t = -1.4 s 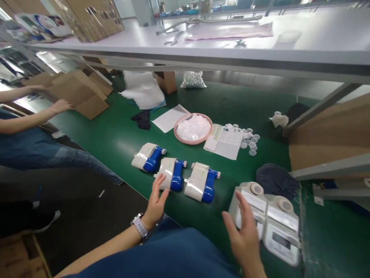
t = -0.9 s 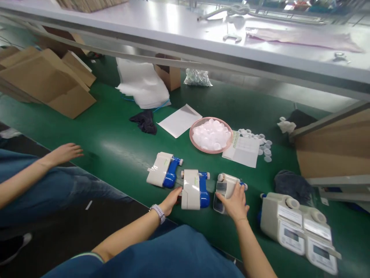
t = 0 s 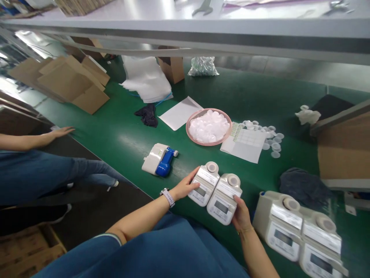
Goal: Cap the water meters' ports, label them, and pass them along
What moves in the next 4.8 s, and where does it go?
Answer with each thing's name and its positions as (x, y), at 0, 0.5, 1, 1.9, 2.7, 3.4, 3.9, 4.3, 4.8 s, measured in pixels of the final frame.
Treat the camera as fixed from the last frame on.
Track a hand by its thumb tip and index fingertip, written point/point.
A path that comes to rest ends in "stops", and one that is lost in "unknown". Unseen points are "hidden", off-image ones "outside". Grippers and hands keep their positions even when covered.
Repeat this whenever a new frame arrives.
white and blue water meter: (160, 161) (160, 161) (177, 162) (187, 172) stops
white and blue water meter: (281, 225) (281, 225) (281, 225) (281, 225) (281, 225) (281, 225) (281, 225) (281, 225) (248, 203)
white and blue water meter: (321, 246) (321, 246) (321, 246) (321, 246) (321, 246) (322, 250) (296, 229) stops
right hand: (235, 195)/(229, 187) (235, 196)/(231, 187) (233, 195)/(226, 191) (234, 195)/(229, 188) (235, 194)/(227, 188) (318, 253)/(310, 243) (297, 233)/(296, 220) (266, 218)/(284, 206) (246, 192)/(264, 187)

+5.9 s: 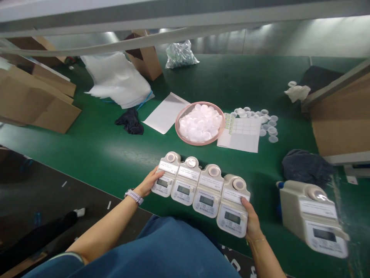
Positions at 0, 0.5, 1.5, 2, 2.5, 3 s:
white and blue water meter: (166, 175) (99, 146) (85, 138) stops
white and blue water meter: (186, 181) (111, 148) (97, 141) stops
white and blue water meter: (209, 191) (128, 152) (111, 143) stops
white and blue water meter: (234, 205) (142, 160) (130, 149) (130, 149) (132, 148) (128, 149)
white and blue water meter: (313, 219) (313, 219) (313, 219) (258, 208) (216, 200) (147, 156)
left hand: (164, 172)/(167, 165) (97, 144)/(105, 143) unknown
right hand: (241, 195)/(232, 188) (148, 151)/(152, 151) (263, 184)/(306, 188) unknown

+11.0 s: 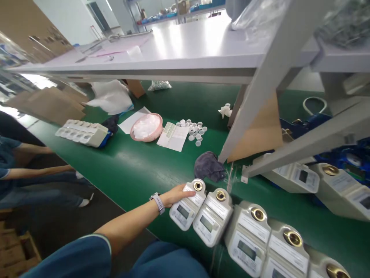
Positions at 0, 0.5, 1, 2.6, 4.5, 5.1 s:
white and blue water meter: (188, 205) (186, 205) (169, 199) (132, 171) stops
white and blue water meter: (212, 218) (219, 218) (213, 207) stops
white and blue water meter: (286, 253) (284, 265) stops
small white plastic cap: hidden hidden hidden hidden (179, 139) (133, 157)
left hand: (196, 195)/(199, 191) (195, 194)/(198, 192) (175, 188)/(179, 186) (117, 188)/(135, 172) (132, 163)/(139, 161) (134, 165)/(139, 163)

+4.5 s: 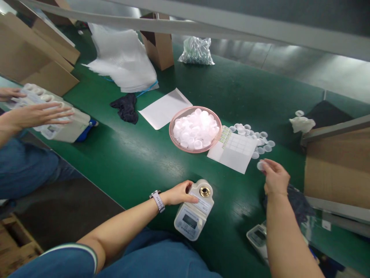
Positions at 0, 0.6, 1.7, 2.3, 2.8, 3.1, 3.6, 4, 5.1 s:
white and blue water meter: (194, 210) (195, 212) (160, 184) (154, 182) stops
white and blue water meter: (263, 241) (263, 241) (263, 241) (263, 241) (264, 236) (265, 237) (229, 260) (214, 243) (210, 233)
small white plastic cap: (261, 165) (205, 194) (153, 166) hidden hidden hidden hidden hidden hidden
small white plastic cap: (255, 155) (255, 155) (257, 171) (292, 188) (347, 258) (336, 264) (290, 270) (243, 229) (219, 203)
left hand: (199, 203)/(197, 189) (201, 203)/(197, 192) (154, 178)/(158, 177) (204, 202)/(204, 186) (315, 253)/(286, 232) (307, 243)/(292, 233) outside/(265, 255) outside/(226, 237) (216, 245)/(215, 211)
right hand: (260, 164)/(260, 161) (208, 192)/(207, 191) (250, 171)/(257, 164) (278, 182)/(282, 179) (344, 257)/(331, 246) (337, 267)/(325, 255) (288, 256)/(278, 248) (246, 218)/(241, 214) (223, 201)/(219, 201)

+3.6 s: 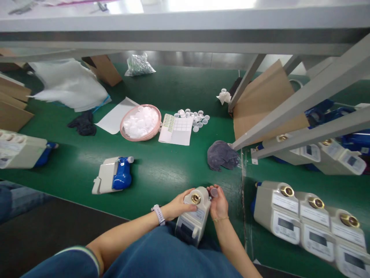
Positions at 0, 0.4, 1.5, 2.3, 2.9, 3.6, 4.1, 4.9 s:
white and blue water meter: (194, 216) (168, 209) (164, 197) (164, 191) (166, 196) (163, 195) (148, 178) (145, 178)
small white plastic cap: (213, 192) (182, 178) (168, 170) (165, 166) (168, 171) (166, 168) (165, 166) (163, 167)
small white plastic cap: hidden hidden (184, 126) (185, 125) (152, 174) (144, 172) (128, 160) hidden
left hand: (199, 208)/(200, 191) (162, 214)/(164, 186) (154, 193)/(159, 174) (158, 183)/(163, 169) (163, 189)/(165, 172) (155, 183)/(160, 171) (130, 170)/(137, 168) (203, 179)/(202, 163)
right hand: (216, 185)/(214, 186) (184, 171)/(184, 172) (168, 166)/(169, 169) (188, 133)/(192, 129) (164, 168)/(169, 169) (152, 161)/(161, 161) (169, 147)/(174, 143) (198, 157)/(199, 150)

